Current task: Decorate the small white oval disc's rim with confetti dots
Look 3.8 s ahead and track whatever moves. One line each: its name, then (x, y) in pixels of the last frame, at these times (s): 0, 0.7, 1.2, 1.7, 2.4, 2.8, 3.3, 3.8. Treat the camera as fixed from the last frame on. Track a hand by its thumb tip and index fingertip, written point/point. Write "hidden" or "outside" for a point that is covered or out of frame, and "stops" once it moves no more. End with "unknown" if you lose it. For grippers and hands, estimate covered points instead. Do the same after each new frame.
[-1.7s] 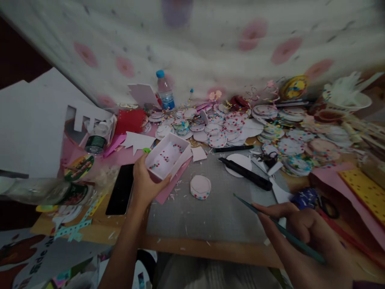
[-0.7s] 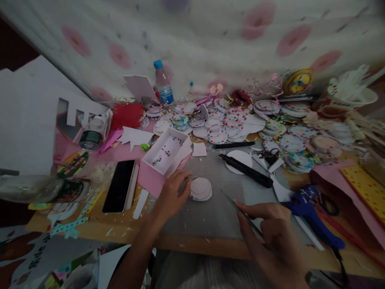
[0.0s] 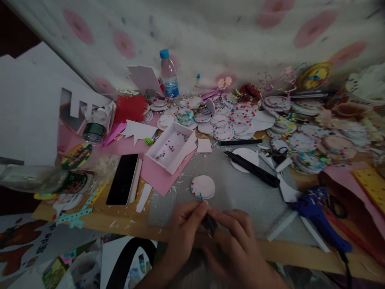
teal tweezers: (208, 218) (210, 228) (212, 228) stops
left hand: (207, 201)/(211, 221) (214, 227)/(210, 253) (217, 229)/(212, 253) (216, 228)/(213, 254) (216, 229)/(210, 253) stops
right hand: (215, 239)/(212, 240) (219, 211)/(217, 219) (221, 211)/(222, 219) stops

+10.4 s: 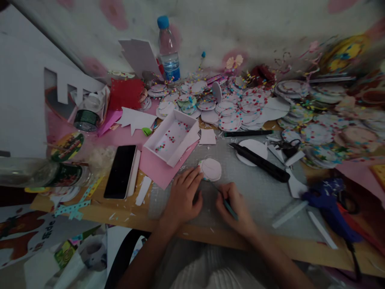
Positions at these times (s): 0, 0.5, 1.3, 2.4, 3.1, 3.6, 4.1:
left hand: (199, 193)/(205, 174) (200, 192)/(205, 175) (199, 191)/(206, 173) (137, 154)/(111, 149) (137, 154)/(111, 149) (138, 156)/(110, 149) (137, 157)/(110, 150)

